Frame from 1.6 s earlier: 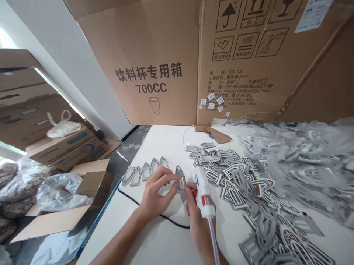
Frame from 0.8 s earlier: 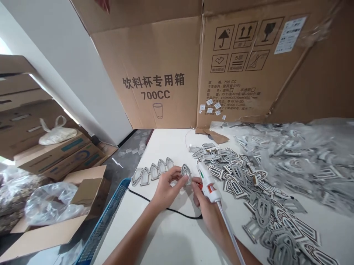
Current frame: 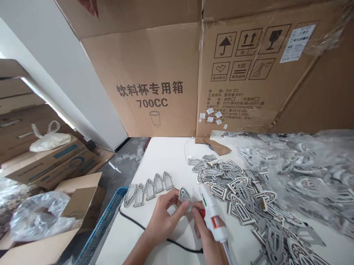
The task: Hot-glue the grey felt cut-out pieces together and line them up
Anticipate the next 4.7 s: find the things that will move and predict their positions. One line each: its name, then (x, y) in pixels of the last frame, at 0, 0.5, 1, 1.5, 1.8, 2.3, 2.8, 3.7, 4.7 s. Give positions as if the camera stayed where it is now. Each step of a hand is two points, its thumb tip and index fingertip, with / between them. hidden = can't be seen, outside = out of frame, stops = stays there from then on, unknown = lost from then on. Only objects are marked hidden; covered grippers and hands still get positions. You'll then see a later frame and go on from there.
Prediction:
white hot glue gun: (217, 219) (219, 221) (220, 224) (214, 220) (215, 215) (210, 213) (206, 212) (202, 215) hidden
grey arched felt piece: (185, 199) (191, 210) (190, 209) (188, 207) (189, 202) (185, 201) (182, 201) (167, 194) (169, 189)
left hand: (189, 203)/(187, 207) (197, 227)/(191, 215) (194, 220)/(189, 218) (192, 214)/(189, 216) (195, 208)/(182, 213) unknown

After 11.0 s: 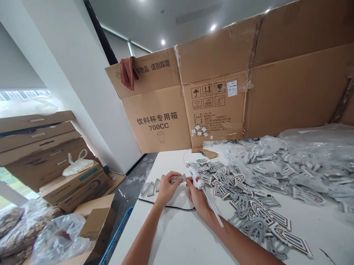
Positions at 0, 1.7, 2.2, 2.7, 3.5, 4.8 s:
left hand: (183, 177)/(181, 177) (178, 188)/(184, 179) (182, 187)/(183, 179) (181, 178)/(178, 172) (184, 180)/(180, 171) (172, 176)/(176, 175)

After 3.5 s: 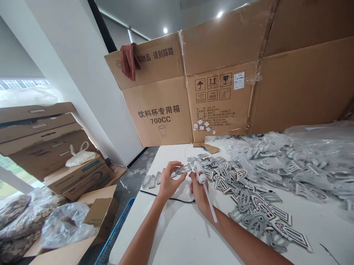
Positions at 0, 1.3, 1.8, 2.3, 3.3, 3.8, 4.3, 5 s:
white hot glue gun: (200, 173) (202, 173) (202, 173) (202, 174) (205, 173) (205, 172) (211, 166) (198, 171)
grey arched felt piece: (183, 170) (176, 172) stops
grey arched felt piece: (146, 182) (146, 182) (138, 179) hidden hidden hidden hidden hidden
grey arched felt piece: hidden hidden hidden hidden (192, 161) (192, 162) (188, 163) (182, 176)
left hand: (185, 173)/(182, 165) (172, 170)/(177, 168) (144, 178)/(142, 179) (129, 190)/(128, 188) (187, 168)/(190, 162) (190, 166)/(192, 164) (185, 166)/(183, 161) (169, 195)/(170, 190)
right hand: (192, 170)/(192, 178) (193, 172)/(195, 179) (193, 172)/(195, 179) (193, 173)/(194, 180) (199, 168)/(195, 176) (199, 168)/(193, 173) (204, 162)/(197, 166) (186, 173)/(186, 172)

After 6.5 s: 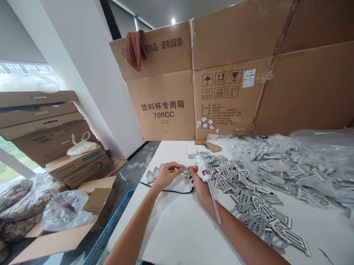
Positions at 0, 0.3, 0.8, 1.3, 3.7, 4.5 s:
white hot glue gun: (202, 169) (203, 169) (201, 169) (193, 172) (190, 172) (189, 174)
grey arched felt piece: (186, 172) (187, 173) (183, 171) (176, 162) (174, 161) (170, 162)
left hand: (184, 169)/(185, 170) (186, 171)/(186, 170) (186, 168)/(183, 169) (179, 164)/(176, 159) (176, 162)/(177, 159) (174, 160)/(170, 160)
right hand: (191, 168)/(190, 169) (191, 168)/(190, 169) (191, 167)/(190, 170) (184, 172)/(185, 179) (182, 172)/(182, 183) (182, 175)/(181, 183)

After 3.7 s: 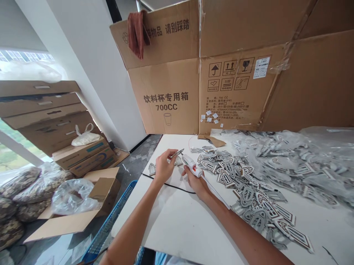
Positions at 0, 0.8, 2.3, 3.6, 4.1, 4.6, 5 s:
grey arched felt piece: (177, 154) (173, 155) (174, 156) (183, 157) stops
grey arched felt piece: hidden hidden hidden hidden (198, 155) (185, 161) (186, 162)
left hand: (178, 155)/(180, 152) (177, 153)/(172, 153) (178, 155)/(176, 152) (187, 156)/(191, 158) (199, 164)/(202, 161) (183, 163)/(181, 165) (175, 187)/(173, 183)
right hand: (184, 165)/(184, 176) (184, 168)/(183, 176) (184, 167)/(188, 182) unknown

